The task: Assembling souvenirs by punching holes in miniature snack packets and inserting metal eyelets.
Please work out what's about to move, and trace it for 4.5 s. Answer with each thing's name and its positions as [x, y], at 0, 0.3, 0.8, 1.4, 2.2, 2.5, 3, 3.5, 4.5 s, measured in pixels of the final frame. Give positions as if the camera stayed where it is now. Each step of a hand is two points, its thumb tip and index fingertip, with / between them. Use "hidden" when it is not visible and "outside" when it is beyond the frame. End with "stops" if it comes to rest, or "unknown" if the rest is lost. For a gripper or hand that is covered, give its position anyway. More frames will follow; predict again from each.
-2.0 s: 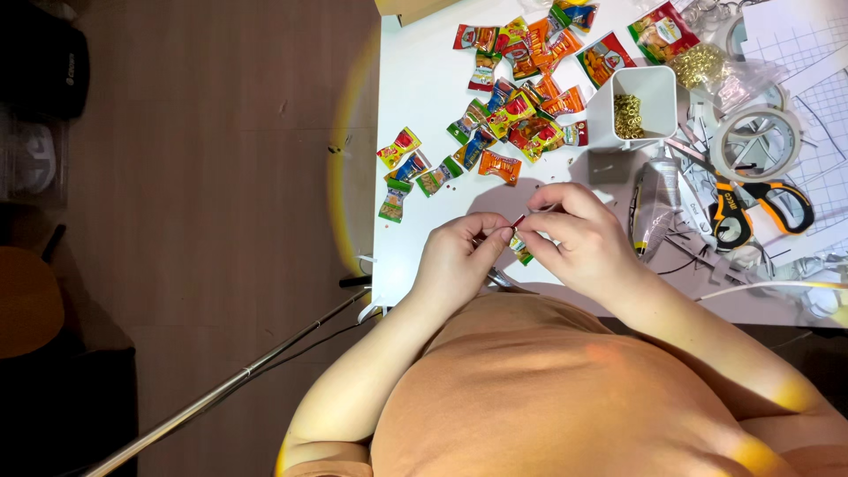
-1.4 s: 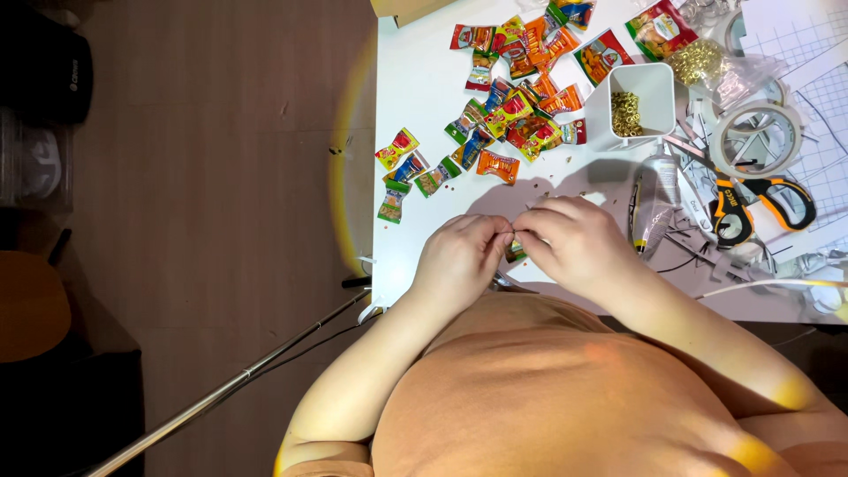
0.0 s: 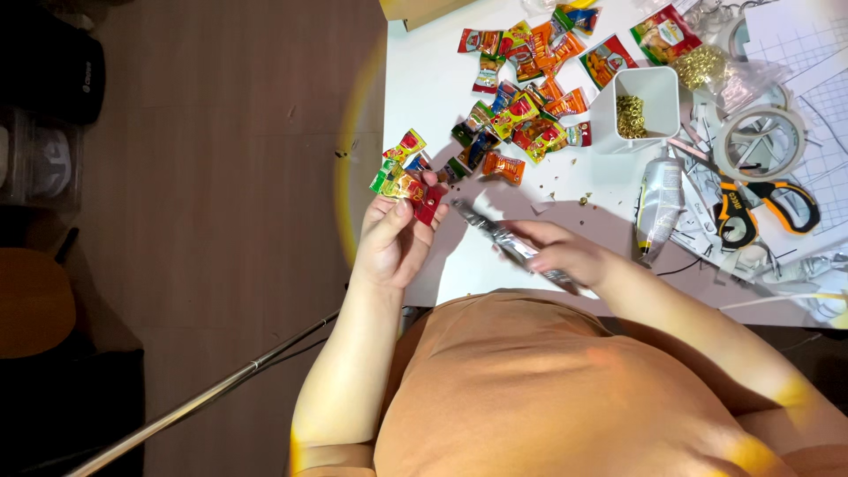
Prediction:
red and green mini snack packet: [409, 189] [428, 178] [448, 179] [453, 185] [447, 182] [458, 186] [456, 180] [471, 166] [490, 166]
small gold eyelet: [431, 203] [449, 194] [468, 198] hidden hidden hidden hidden hidden hidden
left hand: [407, 201]/[420, 175] [428, 194]/[443, 169] [450, 191]/[466, 173] [452, 190]/[463, 180] [460, 183]/[465, 186] [460, 194]/[471, 184] [447, 183]/[482, 161] [541, 265]/[523, 231] [539, 288]/[535, 192]
right hand: [537, 265]/[493, 236] [596, 287]/[491, 250] [591, 269]/[491, 256] [597, 255]/[487, 265] [549, 223]/[499, 275] [618, 247]/[494, 272] [581, 280]/[502, 235] [514, 323]/[495, 273] [515, 302]/[512, 295]

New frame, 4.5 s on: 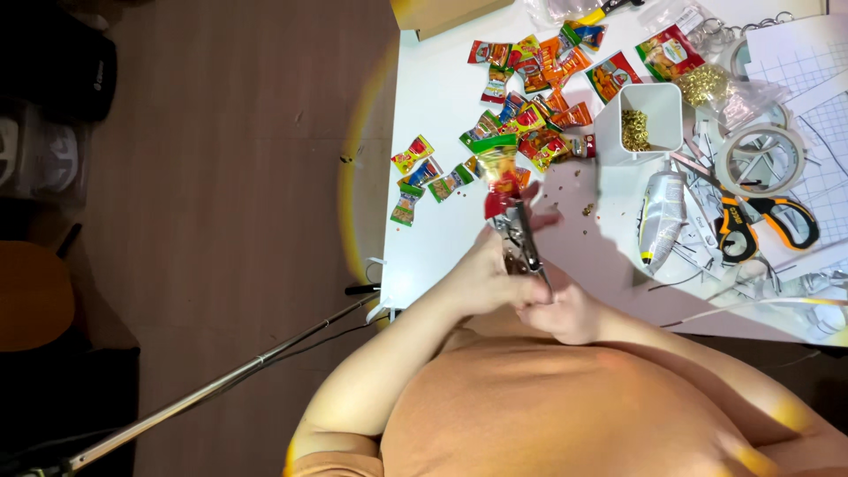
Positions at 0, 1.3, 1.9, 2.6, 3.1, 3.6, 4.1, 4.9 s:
red and green mini snack packet: [500, 172] [496, 159] [550, 130] [553, 140] stops
red and green mini snack packet: [497, 85] [497, 85] [497, 85] [492, 84] [554, 175] [555, 207] [545, 205] [548, 224]
metal eyelet punch pliers: [521, 241] [520, 258] stops
left hand: [545, 292]/[543, 198] [492, 192]/[478, 159] [536, 161]/[536, 125] [496, 101]/[482, 99] [551, 199]/[537, 182] [554, 225]/[549, 224] [554, 226]/[548, 228] [560, 244]/[545, 188]
right hand: [520, 307]/[517, 300] [533, 305]/[519, 233] [530, 298]/[507, 246] [543, 242]/[539, 223] [557, 203]/[553, 194] [559, 222]/[559, 224] [561, 223]/[560, 228] [562, 232]/[561, 237]

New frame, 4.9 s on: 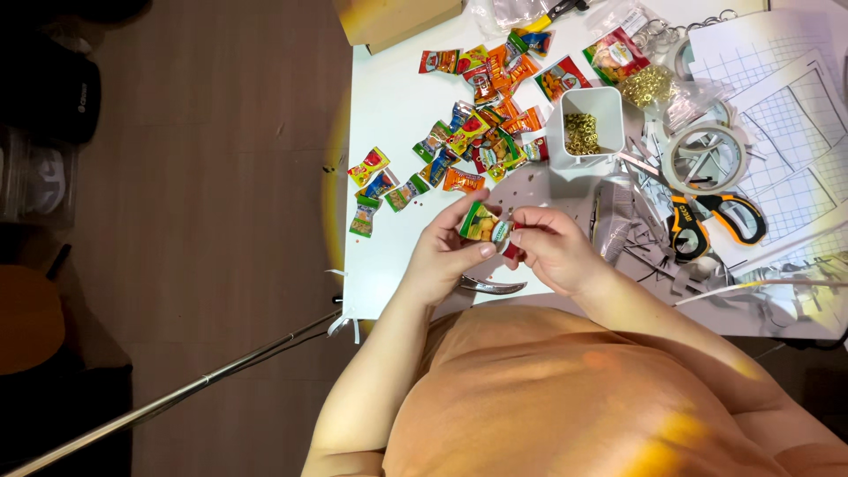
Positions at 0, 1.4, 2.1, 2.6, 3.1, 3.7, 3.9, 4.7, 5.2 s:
red and green mini snack packet: [490, 231] [486, 233] [493, 257] [490, 255] [490, 254] [479, 254] [479, 258] [401, 239] [394, 259]
left hand: [498, 250]/[484, 194] [508, 248]/[484, 214] [485, 262]/[489, 252] [473, 254]/[469, 246] [467, 237]/[467, 244] [487, 278]/[476, 223] [490, 287]/[482, 225] [407, 253]/[399, 216] [407, 273]/[383, 239]
right hand: [507, 237]/[505, 242] [511, 234]/[502, 251] [514, 257]/[514, 243] [511, 247]/[512, 265] [510, 241]/[511, 262] [496, 263]/[492, 271] [490, 282]/[483, 280] [481, 312]/[467, 240] [482, 301]/[471, 262]

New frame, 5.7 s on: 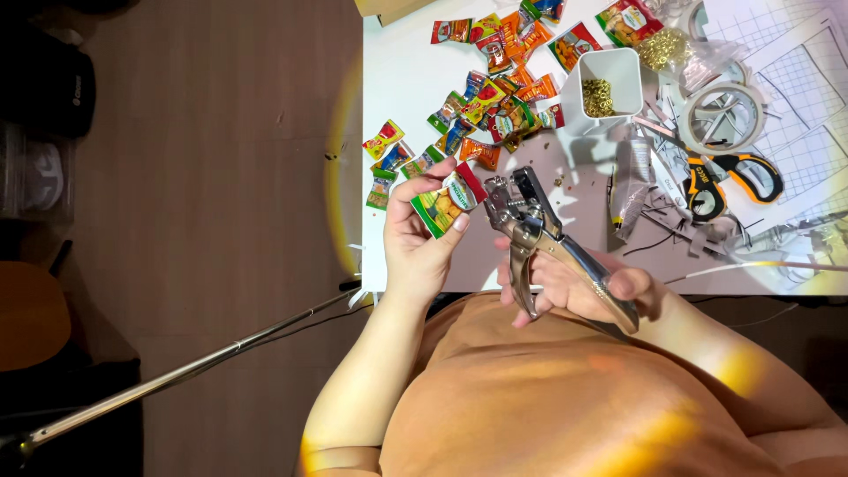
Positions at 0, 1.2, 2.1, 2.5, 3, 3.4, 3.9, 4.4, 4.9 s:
red and green mini snack packet: [448, 200] [425, 172] hidden hidden hidden hidden hidden [444, 217] [451, 208]
metal eyelet punch pliers: [537, 231] [537, 181] [519, 191] [510, 215] [524, 195] [536, 192] [511, 203] [513, 223] [534, 197]
left hand: [465, 216]/[433, 187] [443, 189]/[413, 150] [493, 201]/[483, 166] [474, 185]/[474, 179] [501, 199]/[500, 193] [456, 190]/[464, 162] [481, 204]/[486, 188] [388, 142]/[409, 158] [445, 224]/[444, 197]
right hand: [623, 296]/[500, 234] [638, 235]/[495, 212] [617, 263]/[487, 216] [561, 295]/[495, 232] [638, 239]/[490, 217] [648, 231]/[497, 226] [601, 253]/[481, 229] [589, 285]/[481, 234] [579, 259]/[506, 207]

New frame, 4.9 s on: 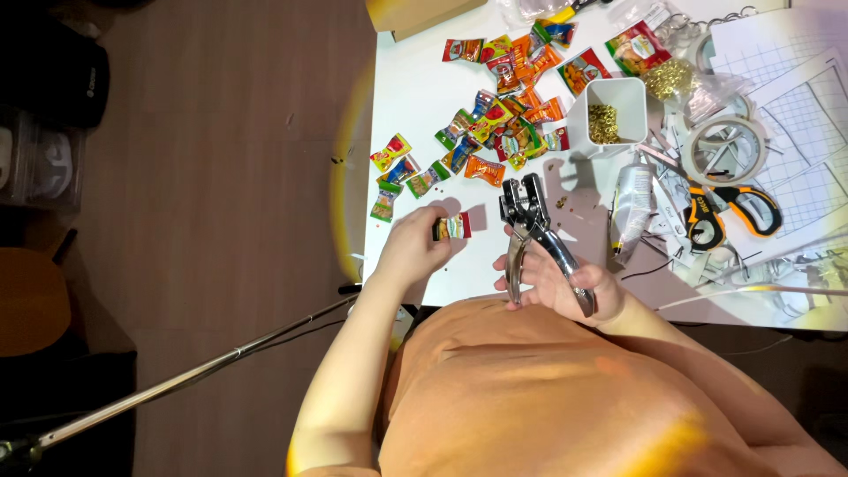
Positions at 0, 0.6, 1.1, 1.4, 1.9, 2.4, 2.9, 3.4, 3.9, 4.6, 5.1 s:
red and green mini snack packet: [452, 228] [499, 200] [505, 198] [508, 189] [543, 219] [539, 226] [543, 234] [482, 188] [495, 188] [497, 206] [498, 212]
metal eyelet punch pliers: [533, 225] [565, 231] [563, 210] [590, 217] [585, 299] [605, 300] [605, 286] [576, 226] [565, 224] [560, 226] [555, 219]
left hand: [445, 240]/[446, 214] [501, 214]/[482, 190] [506, 212]/[487, 186] [505, 211]/[495, 177] [527, 233]/[539, 199] [549, 249]/[535, 208] [547, 253]/[544, 219] [489, 200]/[469, 171] [506, 206]/[487, 174] [514, 219]/[497, 186] [513, 226]/[500, 194]
right hand: [575, 286]/[506, 229] [633, 297]/[536, 245] [646, 274]/[534, 219] [623, 197]/[562, 214] [551, 231]/[551, 236] [560, 235]/[552, 254] [559, 235]/[555, 242] [638, 282]/[521, 239] [626, 286]/[510, 245] [634, 277]/[516, 258] [637, 255]/[524, 263]

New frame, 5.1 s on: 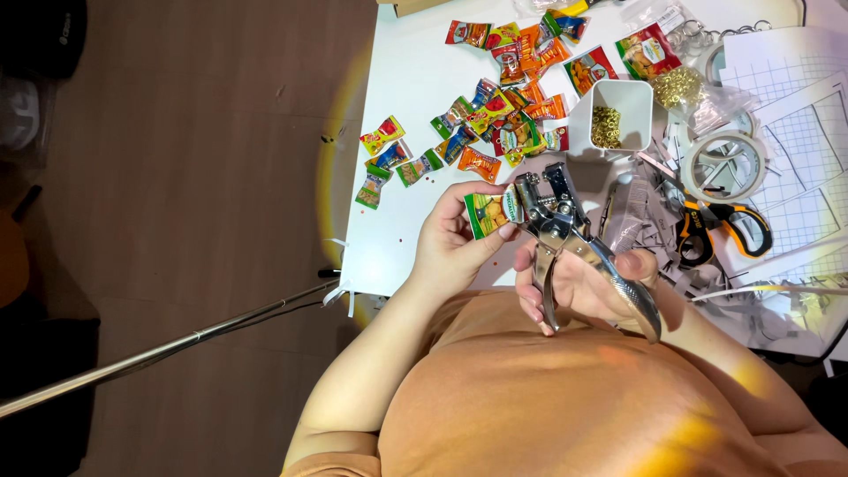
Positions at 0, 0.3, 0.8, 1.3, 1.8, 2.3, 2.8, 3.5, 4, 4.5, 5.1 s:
red and green mini snack packet: [494, 211] [491, 208] [493, 208] [478, 212] [430, 207] [426, 214] [409, 213] [416, 200] [455, 219] [460, 234] [455, 216]
metal eyelet punch pliers: [559, 225] [546, 218] [548, 222] hidden [483, 248] [473, 234] [470, 226] stops
small gold eyelet: hidden hidden hidden hidden [555, 202] [555, 202] [555, 202] [523, 206] [489, 211] [488, 215] hidden
left hand: [507, 226]/[496, 190] [507, 222]/[494, 185] [509, 222]/[493, 187] [497, 223]/[477, 186] [450, 219]/[426, 190] [442, 227]/[419, 197] [427, 225]/[406, 196] [429, 216]/[409, 187] [474, 236]/[456, 211] [479, 246]/[466, 226] [468, 233]/[454, 204]
right hand: [638, 269]/[516, 266] [638, 256]/[524, 266] [604, 276]/[522, 270] [590, 285]/[500, 265] [487, 273]/[505, 220] [461, 282]/[476, 240] [565, 181]/[563, 173] [524, 193]/[523, 189] [493, 215]/[497, 210] [497, 220]/[502, 211] [504, 201]/[508, 199]

